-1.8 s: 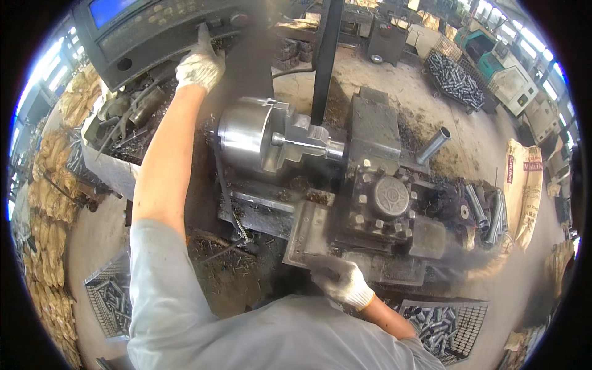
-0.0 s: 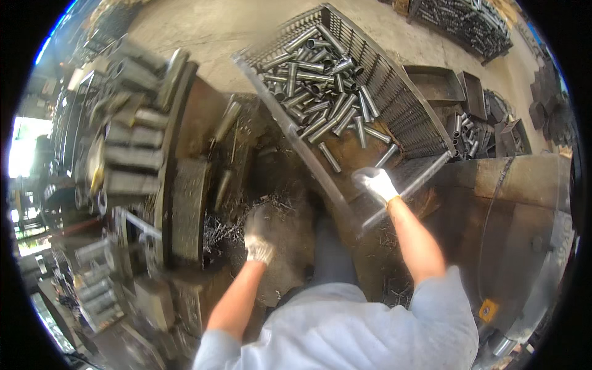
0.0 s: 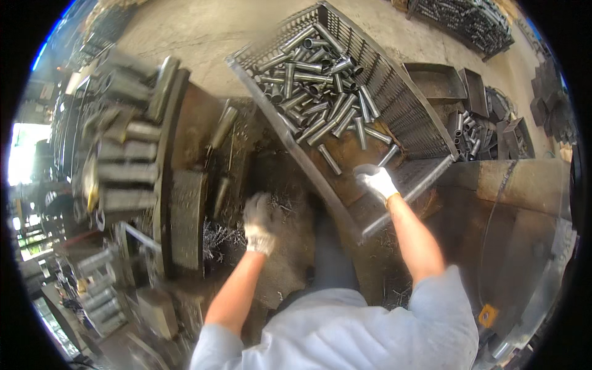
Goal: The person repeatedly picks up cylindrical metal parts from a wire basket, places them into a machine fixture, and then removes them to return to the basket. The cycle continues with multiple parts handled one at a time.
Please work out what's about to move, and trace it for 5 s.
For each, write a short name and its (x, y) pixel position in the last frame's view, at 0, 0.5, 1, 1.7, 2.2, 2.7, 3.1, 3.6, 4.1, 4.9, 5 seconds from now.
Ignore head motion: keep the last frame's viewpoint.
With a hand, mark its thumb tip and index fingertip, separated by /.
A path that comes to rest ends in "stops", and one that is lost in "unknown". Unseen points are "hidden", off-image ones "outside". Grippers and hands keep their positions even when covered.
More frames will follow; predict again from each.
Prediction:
flared steel tube: hidden hidden hidden (333, 149) (236, 359) (174, 367) outside stops
flared steel tube: hidden hidden hidden (350, 139) (225, 365) (181, 363) outside stops
flared steel tube: hidden hidden hidden hidden hidden (139, 350) (139, 350) (139, 350) (141, 348) outside outside
split steel sleeve half: hidden hidden hidden hidden hidden hidden hidden hidden hidden (145, 368) outside
left hand: (273, 214)/(264, 201) (289, 125)/(297, 117) (292, 135)/(300, 124) (320, 139)/(318, 108) (253, 347)/(243, 342) (183, 352)/(172, 349) outside (151, 361)/(140, 366) (149, 362)/(139, 366) outside outside/(178, 369)
right hand: (356, 178)/(354, 173) (327, 130)/(332, 122) (317, 133)/(317, 136) (353, 175)/(359, 169) (232, 368)/(229, 368) (190, 366)/(185, 364) (143, 362)/(135, 360) (136, 278)/(136, 274) (144, 329)/(143, 320) outside outside

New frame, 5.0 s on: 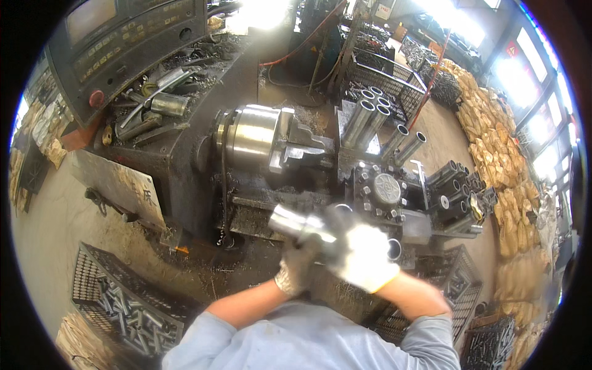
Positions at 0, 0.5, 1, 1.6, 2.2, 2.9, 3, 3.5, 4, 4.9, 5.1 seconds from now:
flared steel tube: (390, 250) (390, 250) (361, 254) (274, 255) (278, 238) (291, 242) (305, 242) (358, 139) (322, 154) stops
flared steel tube: (305, 228) (316, 267) (391, 262) (378, 249) stops
split steel sleeve half: (316, 240) (284, 264) (273, 261) (259, 257) (271, 256) (286, 254) (301, 263) (361, 145) hidden hidden hidden
split steel sleeve half: (320, 228) (307, 242) (307, 242) (305, 243) (280, 234) (298, 247) (316, 253) (360, 136) hidden hidden hidden
left hand: (320, 231)/(315, 220) (273, 245)/(287, 246) (363, 266)/(355, 239) (238, 230)/(274, 233) (260, 222)/(280, 221) (263, 227)/(285, 227) (304, 225)/(313, 228) (290, 181)/(286, 170) (255, 237)/(254, 231) (164, 256)/(172, 257) (153, 230)/(138, 221)
right hand: (331, 255)/(334, 214) (317, 299)/(315, 286) (369, 270)/(373, 255) (302, 262)/(308, 251) (267, 236)/(271, 229) (282, 270)/(290, 250) (305, 285)/(303, 251) (380, 147)/(370, 129) (334, 172)/(331, 155) (343, 157)/(345, 134) (413, 163)/(413, 149)

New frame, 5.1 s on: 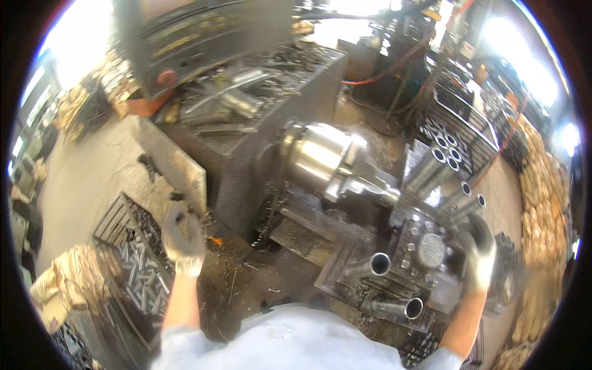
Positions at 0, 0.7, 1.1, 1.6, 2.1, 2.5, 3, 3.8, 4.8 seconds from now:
flared steel tube: (398, 307) (398, 307) (393, 312) outside hidden hidden hidden hidden hidden
left hand: (192, 216)/(180, 203) (251, 227)/(252, 210) (258, 346)/(255, 342) outside outside outside outside unknown
right hand: (464, 230)/(469, 214) (431, 322)/(437, 306) (391, 314)/(382, 306) outside outside outside unknown

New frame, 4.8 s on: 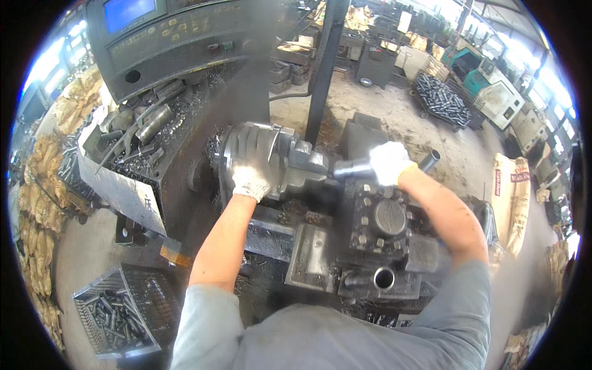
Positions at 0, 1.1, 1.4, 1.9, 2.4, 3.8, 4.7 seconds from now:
flared steel tube: (370, 278) (370, 278) (369, 276) (264, 268) (332, 253) (326, 173) (326, 173)
flared steel tube: (356, 168) (413, 347) hidden hidden hidden hidden hidden
split steel sleeve half: hidden (289, 280) (287, 287) (261, 268) (326, 282) hidden hidden
split steel sleeve half: hidden (317, 262) (317, 262) (315, 257) (346, 279) hidden hidden
left hand: (273, 157)/(268, 130) (281, 254)/(298, 262) (287, 265)/(299, 268) (261, 235)/(279, 244) (307, 236)/(304, 238) (176, 264)/(177, 263) (245, 83)/(234, 53)
right hand: (378, 176)/(382, 163) (411, 359)/(423, 355) (350, 280)/(360, 276) (313, 259)/(319, 250) (321, 302)/(325, 250) (356, 169)/(356, 146) (328, 303)/(325, 290)

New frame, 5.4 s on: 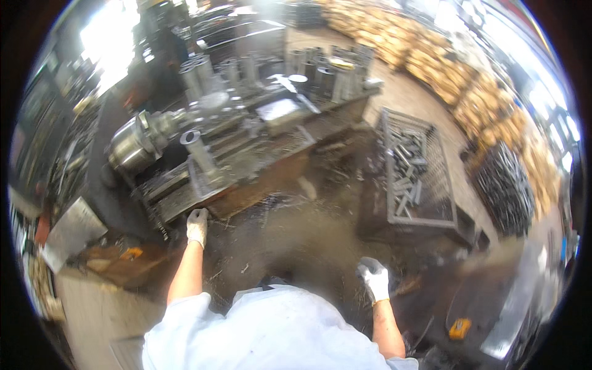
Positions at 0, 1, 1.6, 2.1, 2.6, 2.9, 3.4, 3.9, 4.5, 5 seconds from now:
flared steel tube: (199, 153) (199, 153) (199, 153) (199, 153) (199, 153) (199, 153) (199, 153) (199, 153) (199, 153) (172, 172)
flared steel tube: hidden (174, 119) (174, 119) (174, 119) (182, 120) (188, 112) (184, 49) (202, 188) (245, 138) (237, 142)
split steel sleeve half: hidden hidden hidden hidden hidden hidden (202, 64) (213, 200) (205, 184) (163, 191)
split steel sleeve half: hidden hidden hidden hidden hidden hidden (209, 56) (215, 191) hidden hidden
left hand: (203, 209)/(207, 213) (174, 270)/(180, 274) (249, 298)/(243, 298) (222, 275)/(227, 275) (216, 266)/(212, 267) (144, 147)/(125, 140) (144, 137)/(128, 127) (197, 183)/(201, 188) (207, 176)/(185, 171) (146, 173)/(162, 168)
right hand: (360, 270)/(361, 263) (235, 105)/(222, 97) (187, 114)/(190, 115) (182, 99)/(180, 96) (197, 125)/(196, 129) (208, 110)/(206, 103) (201, 75)/(202, 62) (213, 202)/(223, 205) (245, 161)/(247, 153) (217, 208)/(219, 198)

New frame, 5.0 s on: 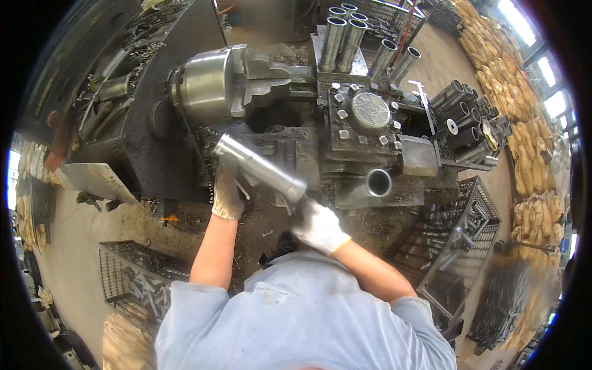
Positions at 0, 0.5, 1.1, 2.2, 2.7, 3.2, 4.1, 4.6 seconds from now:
flared steel tube: (262, 168) (273, 176) (320, 60) (288, 82) (288, 82) (288, 82) hidden hidden
flared steel tube: (368, 187) (368, 187) (368, 187) (368, 187) (368, 187) (368, 187) outside outside
split steel sleeve half: (239, 185) (273, 184) (326, 69) hidden hidden hidden hidden hidden
split steel sleeve half: hidden (286, 178) (324, 59) hidden hidden hidden hidden hidden
left hand: (223, 154)/(245, 145) (234, 166)/(271, 155) (267, 164)/(269, 156) (163, 228)/(170, 229) (88, 92)/(69, 83) (273, 239)/(272, 231) outside (379, 369)/(374, 365)
right hand: (293, 222)/(299, 207) (281, 201)/(297, 185) (346, 68)/(334, 48) (376, 69)/(374, 47) (428, 168)/(430, 152) (400, 205)/(399, 190) (270, 369)/(262, 365) outside

